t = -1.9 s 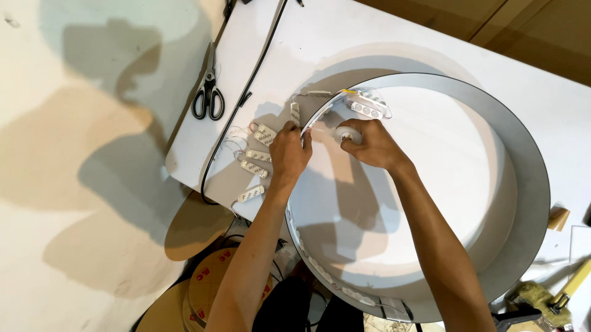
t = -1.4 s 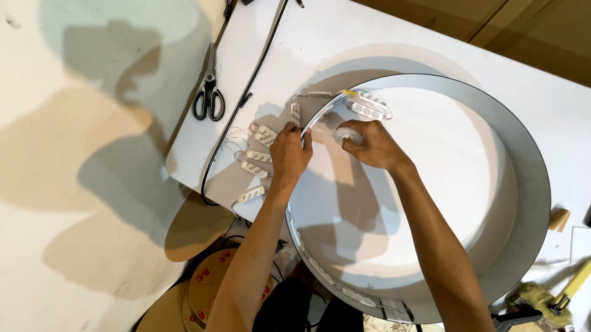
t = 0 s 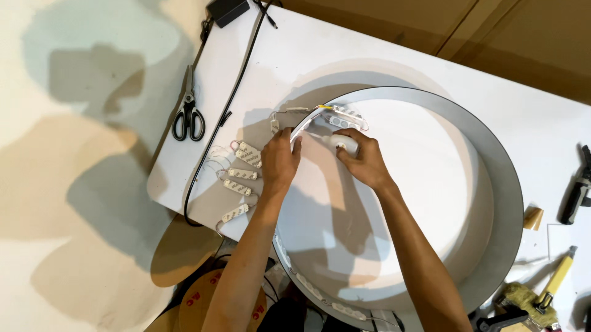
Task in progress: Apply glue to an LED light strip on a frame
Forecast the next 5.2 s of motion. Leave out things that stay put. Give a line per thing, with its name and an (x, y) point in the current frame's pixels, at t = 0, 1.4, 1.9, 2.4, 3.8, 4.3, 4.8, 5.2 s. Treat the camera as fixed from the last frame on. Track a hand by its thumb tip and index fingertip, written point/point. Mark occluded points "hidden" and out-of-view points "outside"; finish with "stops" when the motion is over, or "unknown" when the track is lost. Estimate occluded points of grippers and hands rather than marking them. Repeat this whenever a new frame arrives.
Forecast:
round grey ring frame: (397, 208) (398, 206) (398, 207) (397, 209) (382, 211) (389, 185) (410, 187) (412, 187)
white LED module strip: (295, 138) (294, 137) (294, 137) (295, 138) (286, 149) (294, 168) stops
small white glue bottle: (343, 144) (328, 145) (336, 140) (351, 137) (530, 180) stops
left hand: (298, 139)/(293, 135) (296, 138)/(293, 136) (298, 138)/(293, 134) (299, 139)/(294, 136) (279, 155)/(284, 144) (268, 183)/(263, 169) (287, 211)/(274, 194) (292, 224)/(276, 211)
right hand: (340, 152)/(334, 137) (326, 154)/(321, 141) (332, 149)/(329, 137) (348, 147)/(345, 132) (561, 226)/outside (428, 310)/(446, 290) (477, 298)/(490, 271) (505, 302)/(511, 269)

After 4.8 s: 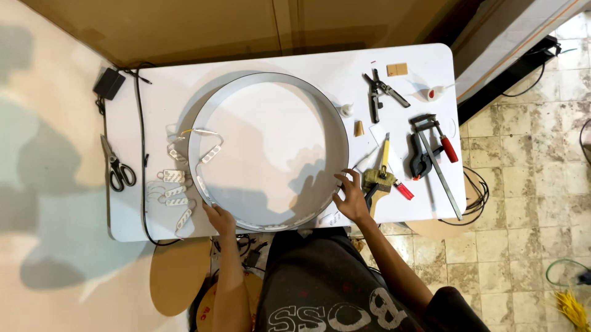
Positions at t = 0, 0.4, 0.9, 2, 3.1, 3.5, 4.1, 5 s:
round grey ring frame: (269, 151) (268, 151) (265, 150) (256, 140) (252, 143) (229, 146) (244, 135) (252, 134)
black spring clamp: (367, 198) (367, 198) (367, 198) (367, 198) (353, 205) (241, 213) (204, 207) (186, 198)
left hand: (212, 204)/(199, 198) (220, 210)/(207, 208) (227, 219)/(227, 220) (252, 216)/(260, 227) (255, 224)/(263, 234) (246, 213)/(252, 211) (202, 210)/(202, 191) (205, 203)/(207, 199)
right hand: (335, 194)/(334, 176) (340, 188)/(337, 168) (382, 163)/(381, 154) (393, 139)/(393, 138) (343, 210)/(363, 187) (244, 226)/(290, 194) (206, 235)/(239, 198) (191, 227)/(220, 194)

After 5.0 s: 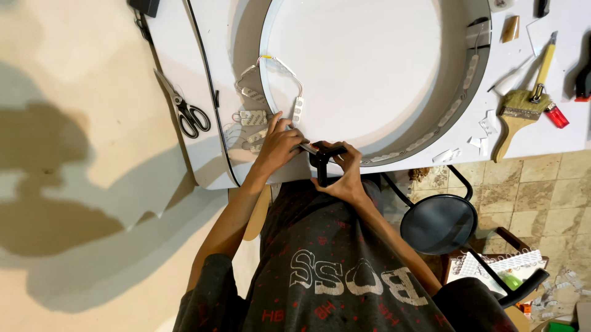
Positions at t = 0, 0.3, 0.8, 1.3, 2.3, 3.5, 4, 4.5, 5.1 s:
white LED module strip: (297, 112) (297, 112) (297, 112) (297, 112) (297, 112) (297, 112) (297, 112) (297, 112) (346, 136)
black spring clamp: (323, 158) (323, 160) (416, 155) stops
left hand: (303, 148)/(305, 143) (305, 149)/(306, 141) (283, 123)/(275, 113) (298, 139)/(295, 135) (358, 185)/(370, 187) (345, 159)/(354, 170) (337, 148)/(342, 149) (349, 151)/(348, 149) (351, 145)/(348, 142)
right hand: (309, 183)/(344, 142) (307, 186)/(342, 141) (404, 157)/(439, 155) (430, 133)/(458, 111) (477, 126)/(473, 118) (476, 109)/(463, 131) (450, 112)/(441, 116) (446, 112)/(439, 117) (435, 119)/(434, 123)

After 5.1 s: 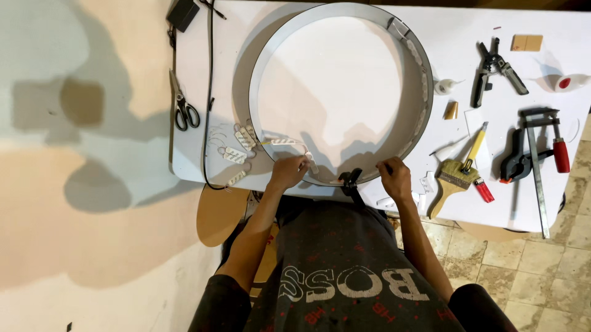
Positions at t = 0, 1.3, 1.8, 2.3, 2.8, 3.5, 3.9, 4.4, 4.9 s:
left hand: (307, 166)/(306, 164) (313, 162)/(306, 169) (312, 160)/(306, 167) (305, 162)/(312, 152) (292, 144)/(295, 146) (302, 172)/(296, 168) (299, 159)/(302, 157) (302, 162)/(307, 158) (303, 162)/(308, 157)
right hand: (379, 163)/(379, 167) outside outside (394, 194)/(394, 193) (309, 169)/(309, 154) (307, 168)/(305, 160) (308, 164)/(306, 155) (308, 167)/(308, 163) (308, 168)/(309, 164)

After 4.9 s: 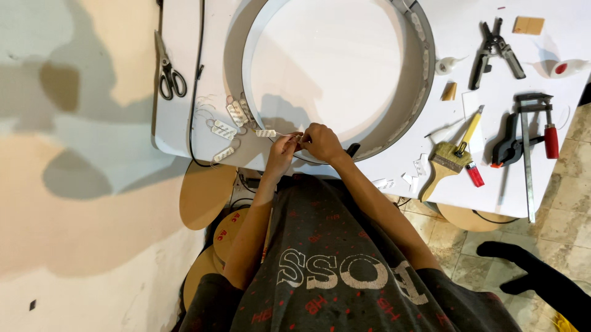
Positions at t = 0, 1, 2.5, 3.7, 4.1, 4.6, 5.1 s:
right hand: (303, 145)/(305, 141) (415, 70)/(417, 59) (364, 133)/(351, 131) (304, 143)/(305, 143) (305, 142)/(307, 141) (326, 116)/(331, 119) (427, 176)/(429, 181)

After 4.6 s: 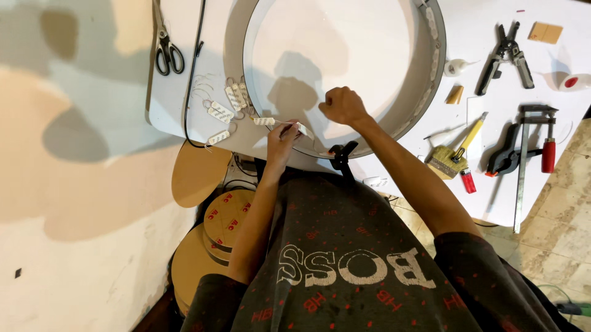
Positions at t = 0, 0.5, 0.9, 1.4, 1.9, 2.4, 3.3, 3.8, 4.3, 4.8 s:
white LED module strip: (301, 129) (304, 130) (304, 131) (303, 130) (305, 131) (304, 133) (300, 131) (288, 136) (285, 120) (294, 138)
black spring clamp: (343, 156) (343, 156) (343, 156) (343, 162) (447, 115) (438, 128) stops
left hand: (298, 125)/(299, 122) (303, 126)/(300, 118) (303, 128)/(301, 120) (302, 128)/(301, 121) (300, 129)/(301, 120) (299, 127)/(301, 121) (304, 120)/(293, 124) (275, 139)/(269, 121) (261, 113)/(267, 100) (293, 139)/(304, 127)
right hand: (327, 105)/(331, 109) (422, 176)/(422, 181) (360, 187)/(371, 140) (341, 183)/(359, 138) (428, 125)/(474, 110) (389, 132)/(393, 118) (302, 142)/(300, 128) (304, 147)/(298, 137) (300, 140)/(296, 129) (299, 142)/(298, 135)

